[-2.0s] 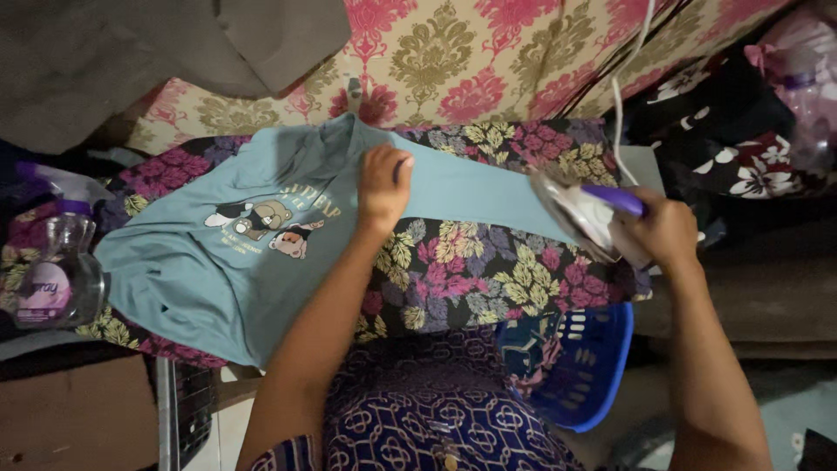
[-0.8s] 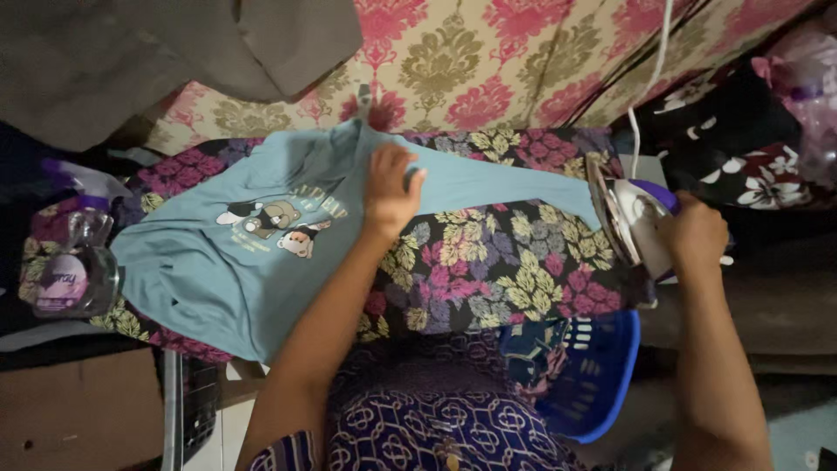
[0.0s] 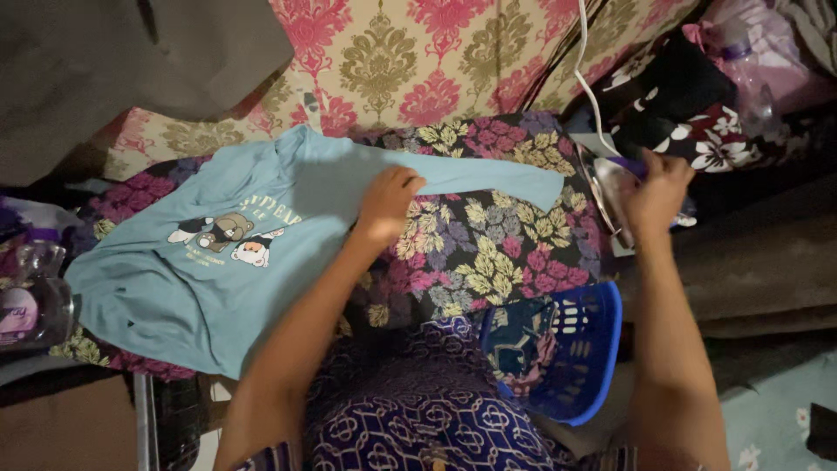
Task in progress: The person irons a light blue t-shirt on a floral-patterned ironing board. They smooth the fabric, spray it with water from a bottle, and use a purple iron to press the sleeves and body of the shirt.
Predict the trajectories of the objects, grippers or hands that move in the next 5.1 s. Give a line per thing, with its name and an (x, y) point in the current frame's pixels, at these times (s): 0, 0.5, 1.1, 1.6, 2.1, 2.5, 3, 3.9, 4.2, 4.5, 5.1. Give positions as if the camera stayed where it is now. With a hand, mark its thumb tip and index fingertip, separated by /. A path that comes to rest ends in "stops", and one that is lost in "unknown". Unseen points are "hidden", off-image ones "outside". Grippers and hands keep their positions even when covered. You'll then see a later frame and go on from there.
purple and white iron: (617, 194) (626, 187) (626, 187) (626, 187) (626, 187) (626, 187) (626, 187) (626, 187) (628, 184) (500, 172) (351, 202)
left hand: (402, 205)/(421, 184) (376, 190)/(381, 178) (386, 187)/(379, 181) (386, 173)/(378, 168) (389, 177)/(382, 172) (399, 216)/(393, 207) (338, 141)/(337, 131) (421, 207)/(425, 168) (384, 163)/(386, 147) (297, 142)/(316, 138) (332, 178)/(325, 155)
right hand: (630, 178)/(644, 156) (559, 155)/(560, 154) (520, 158)/(529, 155) (560, 122)/(563, 120) (524, 176)/(536, 177) (581, 231)/(582, 226) (547, 204)/(555, 198) (604, 190)/(619, 168) (648, 176)/(669, 165) (573, 166)/(561, 136) (431, 195)/(424, 160)

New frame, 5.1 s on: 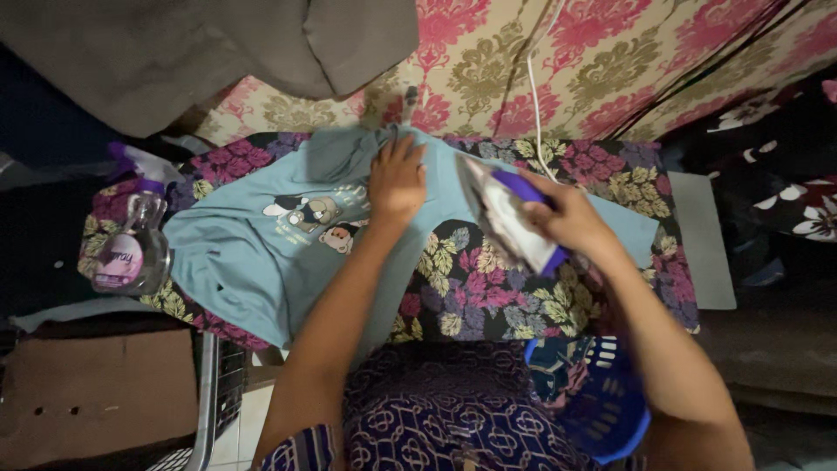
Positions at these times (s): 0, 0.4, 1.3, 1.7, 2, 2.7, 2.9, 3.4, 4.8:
light blue long-sleeved shirt: (343, 209) (343, 209) (343, 209) (343, 209) (343, 209) (375, 199) (381, 145) (459, 150) (461, 204)
purple and white iron: (513, 218) (634, 233) (734, 266) (734, 274) (762, 264) (761, 273) (761, 273) (761, 273) (726, 264)
left hand: (424, 171)/(422, 147) (437, 160)/(433, 143) (522, 187)/(523, 146) (549, 209)/(551, 167) (546, 205)/(547, 166) (389, 116)/(389, 114) (372, 31)/(362, 33) (383, 165)/(394, 157) (452, 219)/(462, 207)
right hand: (525, 210)/(524, 173) (641, 228)/(651, 195) (714, 257)/(728, 229) (730, 253)/(740, 233) (759, 247)/(776, 230) (628, 223)/(639, 211) (652, 182)/(658, 180) (697, 208)/(694, 205) (718, 252)/(762, 230)

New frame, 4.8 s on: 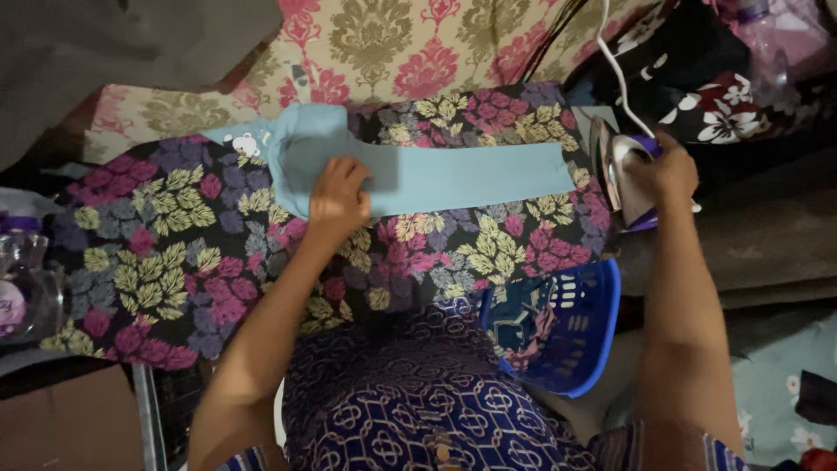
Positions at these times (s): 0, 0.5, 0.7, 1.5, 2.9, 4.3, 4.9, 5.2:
purple and white iron: (630, 177) (606, 122) (498, 113) (498, 120) (376, 192) (486, 167) (610, 161) (618, 184)
left hand: (359, 193)/(365, 179) (357, 196)/(363, 182) (354, 195)/(361, 181) (336, 161)/(338, 154) (282, 112)/(335, 116) (394, 170)/(364, 128) (430, 186)/(414, 143) (416, 176)/(403, 141)
right hand: (626, 167)/(659, 137) (620, 110)/(639, 87) (517, 98)/(508, 77) (513, 100)/(518, 79) (421, 163)/(398, 146) (514, 149)/(518, 130) (643, 138)/(642, 132) (625, 158)/(640, 144)

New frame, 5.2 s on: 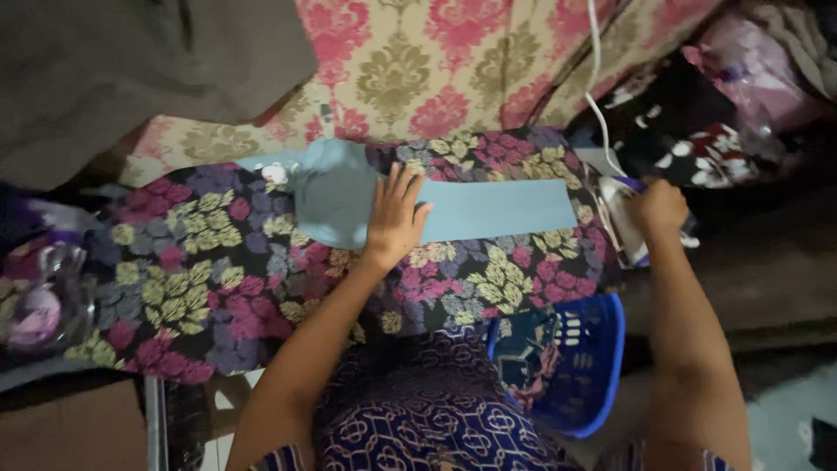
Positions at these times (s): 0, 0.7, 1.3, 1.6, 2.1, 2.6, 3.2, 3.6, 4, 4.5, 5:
light blue long-sleeved shirt: (364, 203) (343, 225) (239, 180) (290, 35) outside (297, 41) (356, 198) (357, 196) (356, 188) (356, 201) (360, 212)
purple and white iron: (624, 220) (642, 217) stops
left hand: (430, 207)/(420, 175) (285, 127)/(280, 129) outside outside outside outside (308, 231)/(309, 226) (310, 216)/(310, 212) (300, 178)/(296, 179) (289, 235)/(286, 227) (289, 229)/(289, 216)
right hand: (629, 196)/(644, 183) (432, 189)/(426, 172) (418, 78)/(427, 38) (454, 30)/(451, 11) outside (586, 28)/(589, 14) (573, 207)/(575, 198) (564, 209)/(571, 209) (584, 167)/(585, 168) (581, 205)/(578, 194) (583, 225)/(580, 218)

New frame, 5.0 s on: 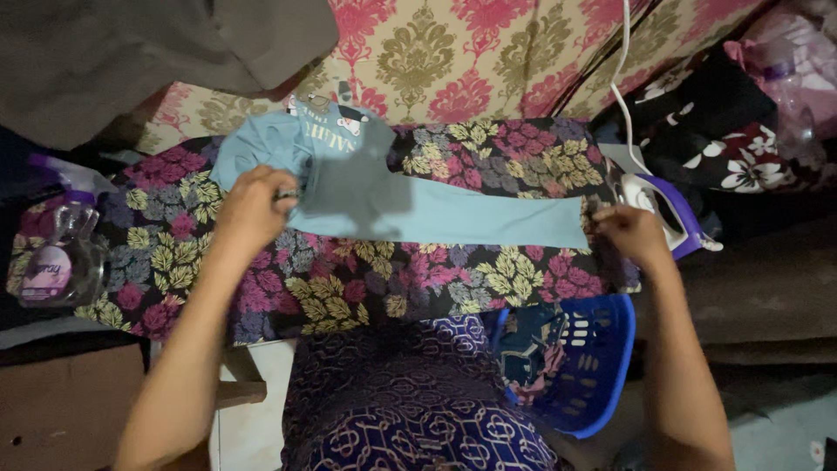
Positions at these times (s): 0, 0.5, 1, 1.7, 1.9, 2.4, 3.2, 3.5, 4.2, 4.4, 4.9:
light blue long-sleeved shirt: (366, 190) (338, 184) (353, 186) (360, 170) (364, 174) (361, 173) (349, 187) stops
purple and white iron: (667, 216) (667, 216) (667, 216) (667, 216) (667, 216) (667, 216) (667, 216) (667, 216) (625, 208) (488, 212) (488, 222)
left hand: (294, 204)/(294, 190) (396, 172)/(401, 165) (470, 191)/(461, 189) (549, 206)/(547, 198) (556, 195)/(558, 196) (483, 183)/(470, 170) (417, 212)/(424, 174) (406, 246)/(424, 211) (390, 228)/(395, 217) (328, 198)/(331, 203) (350, 223)/(337, 214)
right hand: (598, 227)/(595, 220) (573, 220)/(584, 194) (577, 219)/(593, 186) (580, 233)/(607, 185) (580, 249)/(590, 201) (592, 215)/(598, 187) (533, 243)/(525, 210) (564, 252)/(563, 220) (644, 202)/(669, 185) (516, 205)/(518, 184) (520, 227)/(507, 198)

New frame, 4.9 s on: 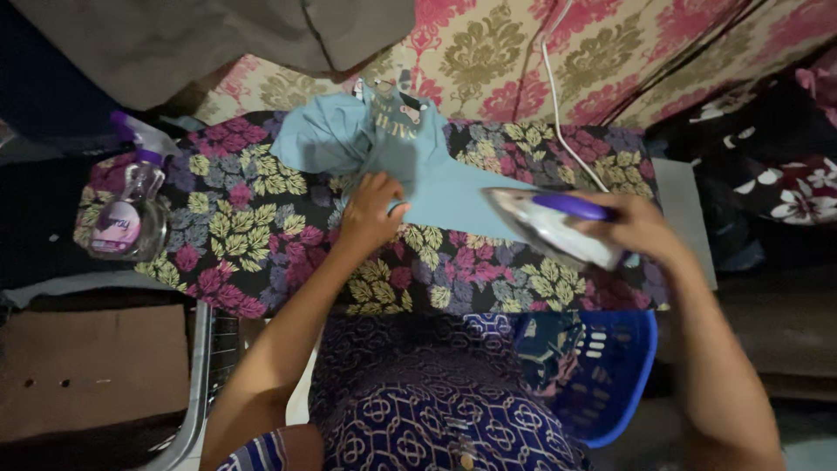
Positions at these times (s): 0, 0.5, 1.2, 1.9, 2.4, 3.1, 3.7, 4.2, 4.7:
purple and white iron: (556, 225) (508, 212) (468, 228) (665, 255) (560, 239) (542, 234) (605, 227) (671, 182) (671, 182)
left hand: (407, 209)/(395, 198) (398, 190)/(391, 189) (377, 170)/(377, 173) (496, 216)/(499, 176) (468, 182)/(470, 157) (446, 175)/(446, 141) (485, 226)/(488, 182) (431, 238)/(457, 205) (386, 191)/(403, 176)
right hand: (582, 234)/(570, 202) (524, 205)/(516, 176) (482, 228)/(467, 199) (698, 254)/(697, 228) (587, 249)/(570, 214) (561, 242)/(545, 206) (621, 230)/(625, 197) (624, 209)/(624, 183) (622, 244)/(618, 233)

